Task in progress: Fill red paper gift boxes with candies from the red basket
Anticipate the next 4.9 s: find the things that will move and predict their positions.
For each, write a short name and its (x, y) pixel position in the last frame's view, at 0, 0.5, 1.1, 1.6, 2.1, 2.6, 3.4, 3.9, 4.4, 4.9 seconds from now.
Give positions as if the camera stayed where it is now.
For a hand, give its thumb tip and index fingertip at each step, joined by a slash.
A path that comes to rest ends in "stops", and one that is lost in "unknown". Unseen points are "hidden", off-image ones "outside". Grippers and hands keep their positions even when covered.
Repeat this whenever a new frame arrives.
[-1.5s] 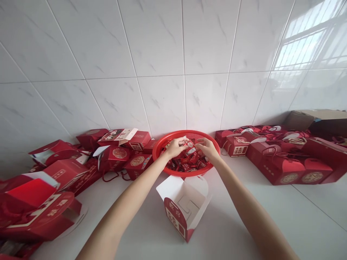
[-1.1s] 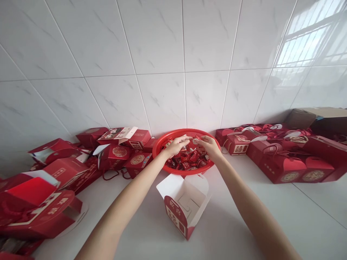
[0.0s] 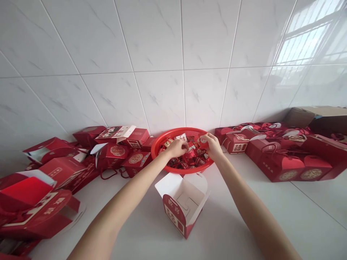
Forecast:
bunch of red wrapped candies: (203, 141) (203, 141) (203, 142) (202, 142) (197, 145) (195, 146) (197, 144) stops
left hand: (184, 151)/(188, 152) (182, 171)/(193, 163) (186, 162)/(189, 163) (189, 148)/(192, 150) (190, 143)/(192, 143) (187, 170)/(194, 169) (191, 155)/(193, 154) (191, 140)/(192, 138) (192, 135)/(197, 134) (188, 140)/(190, 139)
right hand: (201, 136)/(205, 138) (199, 137)/(204, 139) (199, 137)/(204, 139) (198, 137)/(199, 138) (193, 143)/(193, 141) (193, 148)/(193, 142) (194, 139)/(197, 137) (193, 139)/(192, 139) (191, 143)/(193, 139) (194, 143)/(196, 136)

